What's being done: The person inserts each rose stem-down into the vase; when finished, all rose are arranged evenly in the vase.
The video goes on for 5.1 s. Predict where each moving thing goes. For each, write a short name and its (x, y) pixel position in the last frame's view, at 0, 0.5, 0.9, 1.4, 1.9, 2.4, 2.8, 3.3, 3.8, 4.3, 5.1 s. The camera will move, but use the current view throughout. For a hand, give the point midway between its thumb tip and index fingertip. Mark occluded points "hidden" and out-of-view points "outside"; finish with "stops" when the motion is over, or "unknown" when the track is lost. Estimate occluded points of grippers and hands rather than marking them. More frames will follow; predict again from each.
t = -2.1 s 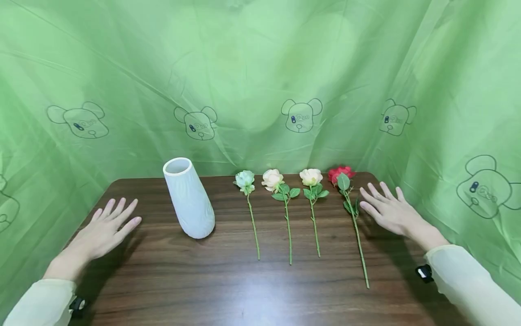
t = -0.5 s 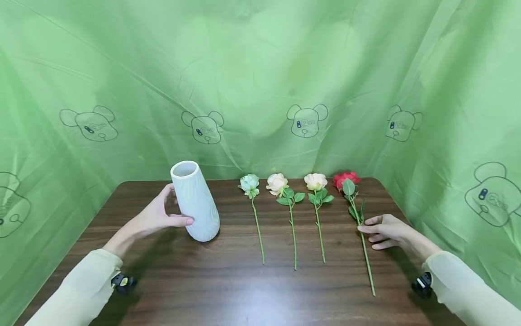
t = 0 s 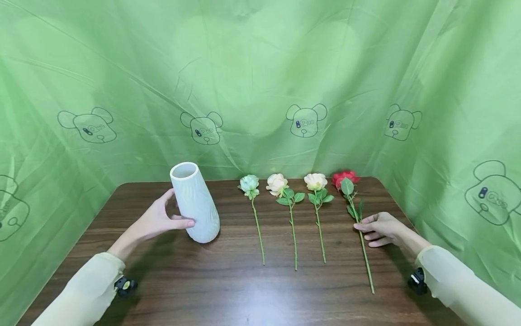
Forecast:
red rose: (353, 207) (355, 208) (355, 208) (355, 207) (354, 203) (357, 200) (358, 185) (356, 178) (352, 178) (339, 170) (319, 154)
right hand: (360, 228) (360, 228) (360, 229) (362, 224) (362, 218) (360, 216) (355, 208) (351, 195) (347, 193) (335, 185) (300, 173)

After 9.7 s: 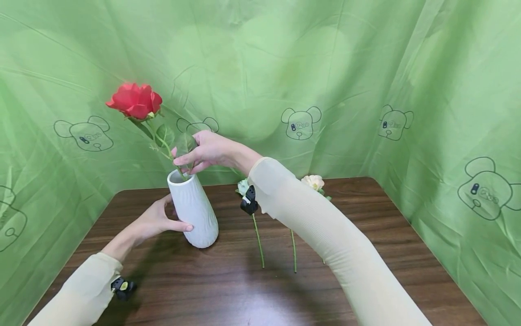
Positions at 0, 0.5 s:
red rose: (156, 138) (159, 154)
right hand: (171, 161) (172, 148)

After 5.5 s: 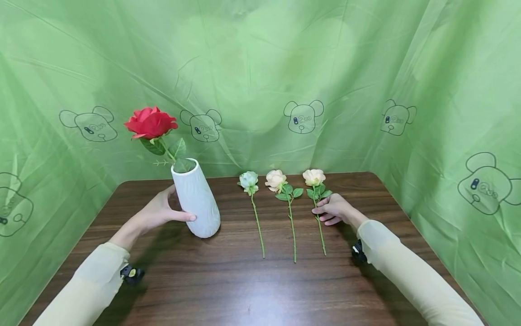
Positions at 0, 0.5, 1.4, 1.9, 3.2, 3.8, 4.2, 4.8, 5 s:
cream yellow rose: (315, 201) (316, 202) (319, 192) (315, 183) (309, 172) (303, 170) (301, 168) (300, 152) (298, 147)
right hand: (315, 210) (315, 211) (318, 190) (315, 184) (313, 173) (305, 171) (300, 170) (297, 155) (294, 150)

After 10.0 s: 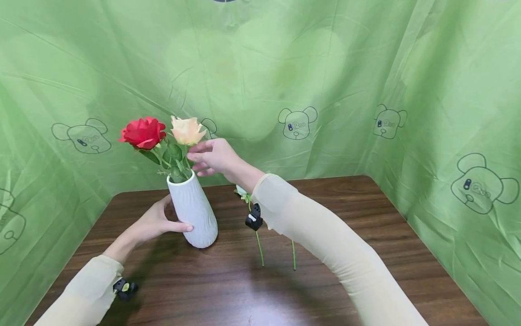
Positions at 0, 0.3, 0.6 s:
right hand: (184, 154) (191, 156) (203, 153)

